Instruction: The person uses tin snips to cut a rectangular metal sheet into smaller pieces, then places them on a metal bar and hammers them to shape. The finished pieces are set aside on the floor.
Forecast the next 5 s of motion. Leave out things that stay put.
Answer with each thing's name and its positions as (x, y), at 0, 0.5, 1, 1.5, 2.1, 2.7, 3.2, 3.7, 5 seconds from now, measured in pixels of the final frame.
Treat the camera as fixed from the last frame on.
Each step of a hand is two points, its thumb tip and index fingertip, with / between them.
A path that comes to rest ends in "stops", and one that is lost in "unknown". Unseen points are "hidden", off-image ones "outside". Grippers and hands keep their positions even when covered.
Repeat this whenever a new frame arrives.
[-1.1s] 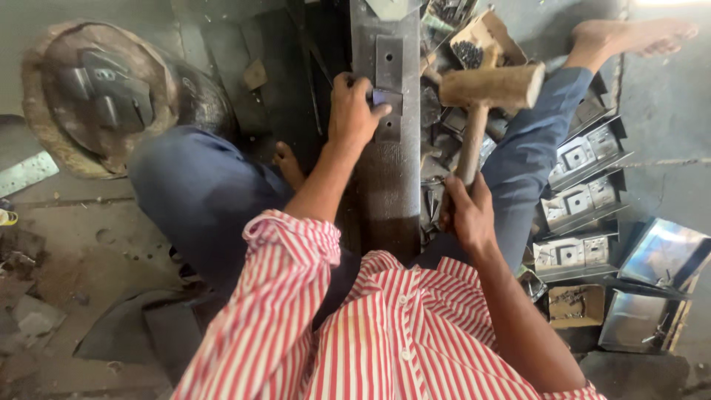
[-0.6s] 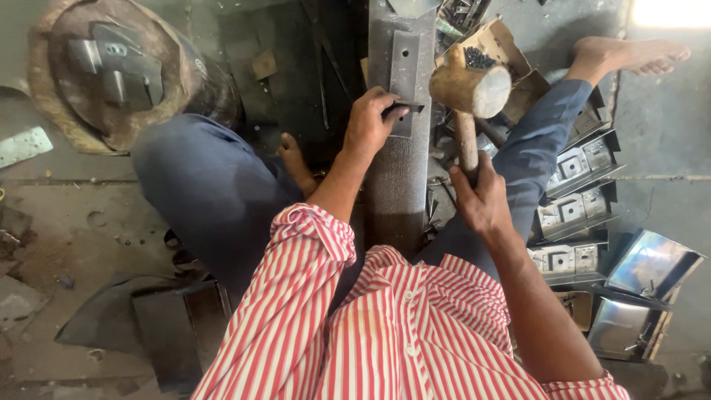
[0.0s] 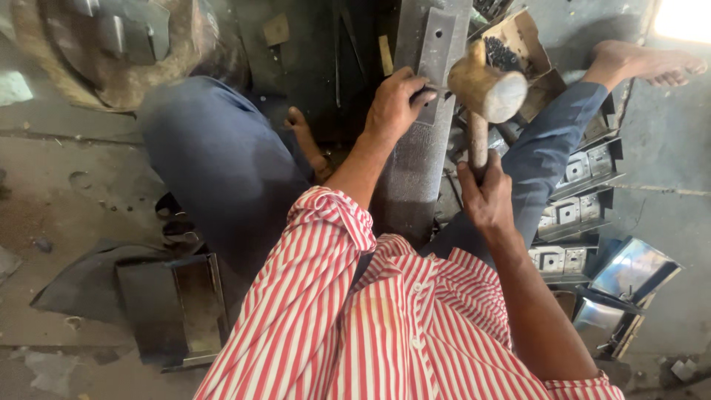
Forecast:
wooden mallet: (481, 114) (481, 112) (470, 110) (459, 109) (420, 194) (420, 209) stops
small bent rectangular metal piece: (429, 91) (428, 92) (426, 94) (424, 93) (397, 16) outside (473, 1) (515, 81) (491, 25)
octagonal metal plate with tab: outside outside outside outside outside outside (519, 142) (493, 152) (485, 130)
left hand: (432, 98)/(426, 85) (435, 98)/(429, 86) (436, 96)/(429, 85) (435, 95)/(429, 85) (396, 19)/(403, 4) outside outside (489, 80)/(540, 48) (464, 19)/(497, 6)
right hand: (463, 165)/(474, 163) (460, 163)/(468, 163) (454, 164)/(462, 160) (447, 162)/(456, 160) (456, 215)/(462, 193) outside (541, 158)/(531, 138) (502, 170)/(495, 144) (498, 155)/(504, 131)

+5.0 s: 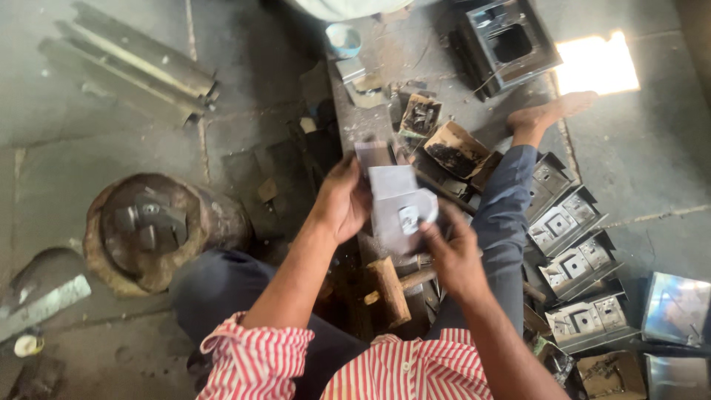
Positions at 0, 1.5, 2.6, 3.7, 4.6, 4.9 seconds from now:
wooden mallet: (402, 286) (420, 225) (396, 205) (393, 199) (395, 205) (400, 191)
small bent rectangular metal piece: (373, 157) (366, 195) (374, 198) (375, 199) (372, 189) (354, 179)
octagonal metal plate with tab: (401, 213) (396, 268) stops
left hand: (354, 159)/(375, 146) (372, 193)/(364, 191) (371, 195)/(368, 190) (372, 195)/(367, 191) (373, 188)/(366, 183) (359, 180)/(353, 175)
right hand: (428, 228)/(429, 211) (433, 262)/(439, 247) (414, 243)/(420, 213) (412, 236)/(418, 207) (415, 242)/(422, 214) (418, 228)/(424, 200)

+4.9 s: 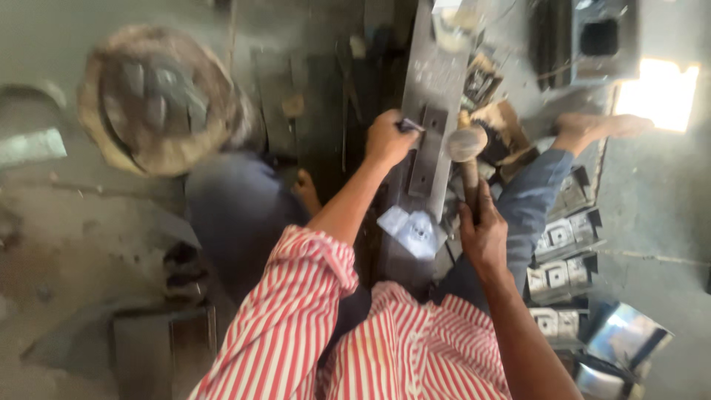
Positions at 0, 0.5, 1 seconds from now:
wooden mallet: (468, 159) (440, 156) (453, 161)
small bent rectangular metal piece: (410, 126) (438, 88) (468, 98)
left hand: (416, 129)/(410, 122) (427, 71)/(443, 72) (454, 91)/(474, 73)

